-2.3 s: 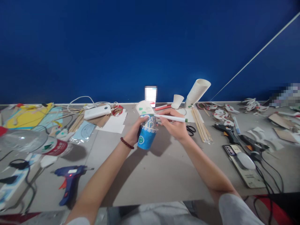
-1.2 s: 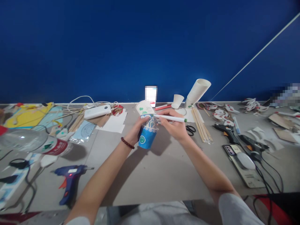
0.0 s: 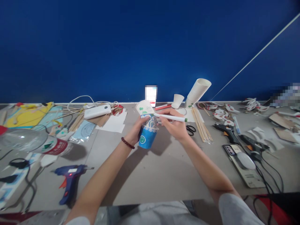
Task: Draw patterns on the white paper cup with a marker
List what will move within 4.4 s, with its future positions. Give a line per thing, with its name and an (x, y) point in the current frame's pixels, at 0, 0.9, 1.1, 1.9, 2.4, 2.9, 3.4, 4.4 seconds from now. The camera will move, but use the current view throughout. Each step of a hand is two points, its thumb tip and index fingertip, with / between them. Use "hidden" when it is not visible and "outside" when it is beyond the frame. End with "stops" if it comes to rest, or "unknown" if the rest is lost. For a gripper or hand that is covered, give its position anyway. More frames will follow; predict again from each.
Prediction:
left hand: (151, 116)/(152, 113) (145, 114)/(154, 115) (147, 114)/(154, 116) (153, 118)/(151, 113) (154, 119)/(151, 114) (155, 119)/(150, 114) (154, 119)/(150, 114) (151, 117)/(153, 116)

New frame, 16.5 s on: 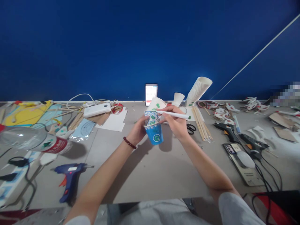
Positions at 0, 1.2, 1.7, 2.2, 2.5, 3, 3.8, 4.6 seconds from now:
white marker with green end: (174, 114) (172, 117) (172, 117) (172, 118) (172, 118) (171, 118) (174, 118) (168, 120)
right hand: (162, 112)/(162, 112) (161, 115)/(159, 113) (161, 115)/(159, 114) (161, 116)/(159, 114) (162, 115)/(159, 114) (161, 115)/(159, 114) (163, 115)/(161, 114) (158, 117)/(155, 115)

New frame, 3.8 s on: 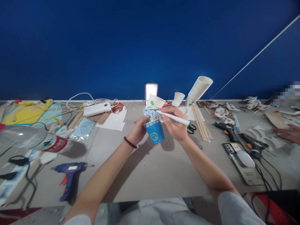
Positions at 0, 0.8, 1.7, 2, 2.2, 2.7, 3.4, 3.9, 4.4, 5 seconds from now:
white marker with green end: (175, 117) (168, 119) (173, 117) (173, 117) (172, 117) (170, 118) (171, 118) stops

